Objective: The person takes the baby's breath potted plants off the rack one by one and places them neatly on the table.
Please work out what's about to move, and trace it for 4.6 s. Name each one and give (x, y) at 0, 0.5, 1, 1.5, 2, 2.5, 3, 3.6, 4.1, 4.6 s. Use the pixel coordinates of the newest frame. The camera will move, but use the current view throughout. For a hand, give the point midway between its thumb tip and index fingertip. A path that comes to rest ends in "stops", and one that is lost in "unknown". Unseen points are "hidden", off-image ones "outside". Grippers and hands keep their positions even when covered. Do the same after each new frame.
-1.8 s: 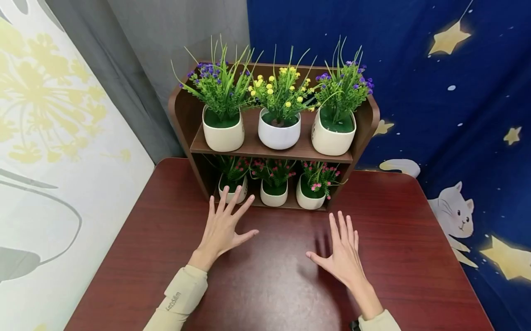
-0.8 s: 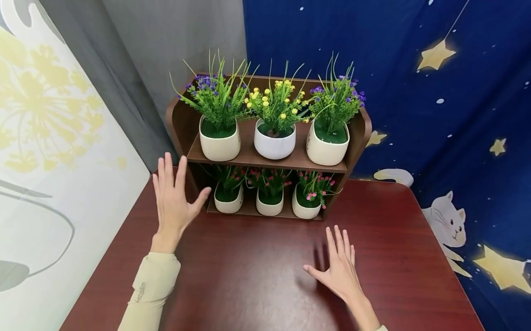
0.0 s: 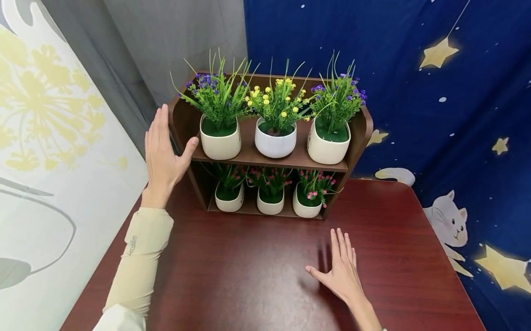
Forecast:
purple flower plant in cream pot: (220, 121) (220, 121) (220, 121) (220, 121) (220, 121) (220, 121) (220, 121) (219, 119) (219, 119) (219, 141)
left hand: (176, 122) (178, 101) stops
right hand: (316, 249) (315, 250) (308, 247) (283, 227) (251, 199) (226, 166) (219, 146) (215, 132) (217, 133) (221, 156)

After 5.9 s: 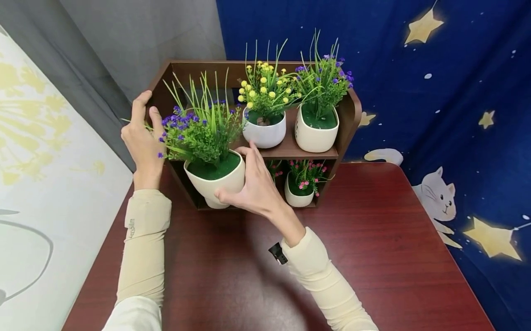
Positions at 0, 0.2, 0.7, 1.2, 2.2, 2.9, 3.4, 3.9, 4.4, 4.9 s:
purple flower plant in cream pot: (211, 157) (214, 164) (246, 188) (282, 204) (357, 216) (355, 195) (350, 190) (345, 186) stops
right hand: (221, 170) (224, 178) (252, 204) (283, 219) (353, 234) (350, 210) (344, 205) (339, 199) (338, 199) (334, 216)

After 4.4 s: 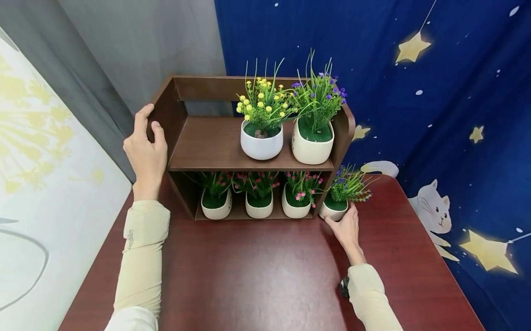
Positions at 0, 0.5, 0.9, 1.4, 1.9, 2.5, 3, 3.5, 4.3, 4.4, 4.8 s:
yellow flower plant in white pot: (263, 122) (263, 122) (263, 122) (263, 122) (263, 122) (262, 122) (266, 149) (305, 197) (370, 234) (375, 233) (386, 225)
right hand: (335, 210) (331, 227) (308, 206) (280, 169) (264, 143) (262, 139) (268, 167) (304, 217) (370, 252) (374, 252) (385, 244)

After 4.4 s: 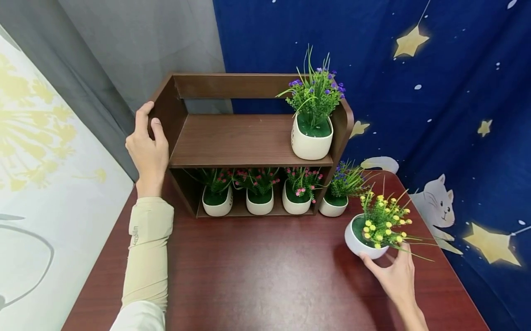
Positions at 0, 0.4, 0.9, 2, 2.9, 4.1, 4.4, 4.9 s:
yellow flower plant in white pot: (374, 228) (385, 220) (382, 203) (365, 190) stops
right hand: (374, 247) (385, 239) (383, 219) (363, 204) (367, 220) (312, 141) (310, 133) (304, 131)

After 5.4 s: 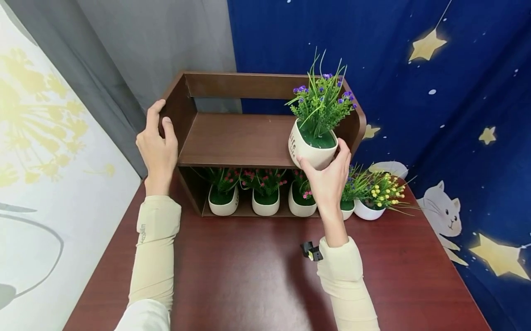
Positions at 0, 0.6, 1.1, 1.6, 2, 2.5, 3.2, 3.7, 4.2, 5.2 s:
purple flower plant in cream pot with lettering: (316, 128) (324, 153) (352, 182) (381, 214) (392, 229) (413, 229) (412, 210) (411, 205) (409, 202) (407, 200)
right hand: (314, 146) (325, 175) (351, 203) (382, 236) (392, 249) (412, 249) (413, 229) (410, 222) (409, 218) (394, 228)

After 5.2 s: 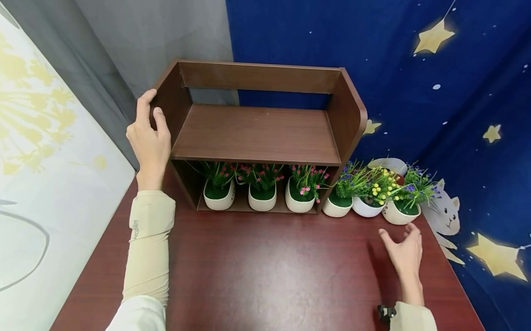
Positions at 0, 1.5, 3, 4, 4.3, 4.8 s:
pink flower plant in cream pot: (303, 188) (303, 188) (307, 208) (377, 236) (407, 245) (428, 244)
right hand: (392, 227) (299, 200) (304, 222) (374, 252) (402, 258) (427, 260)

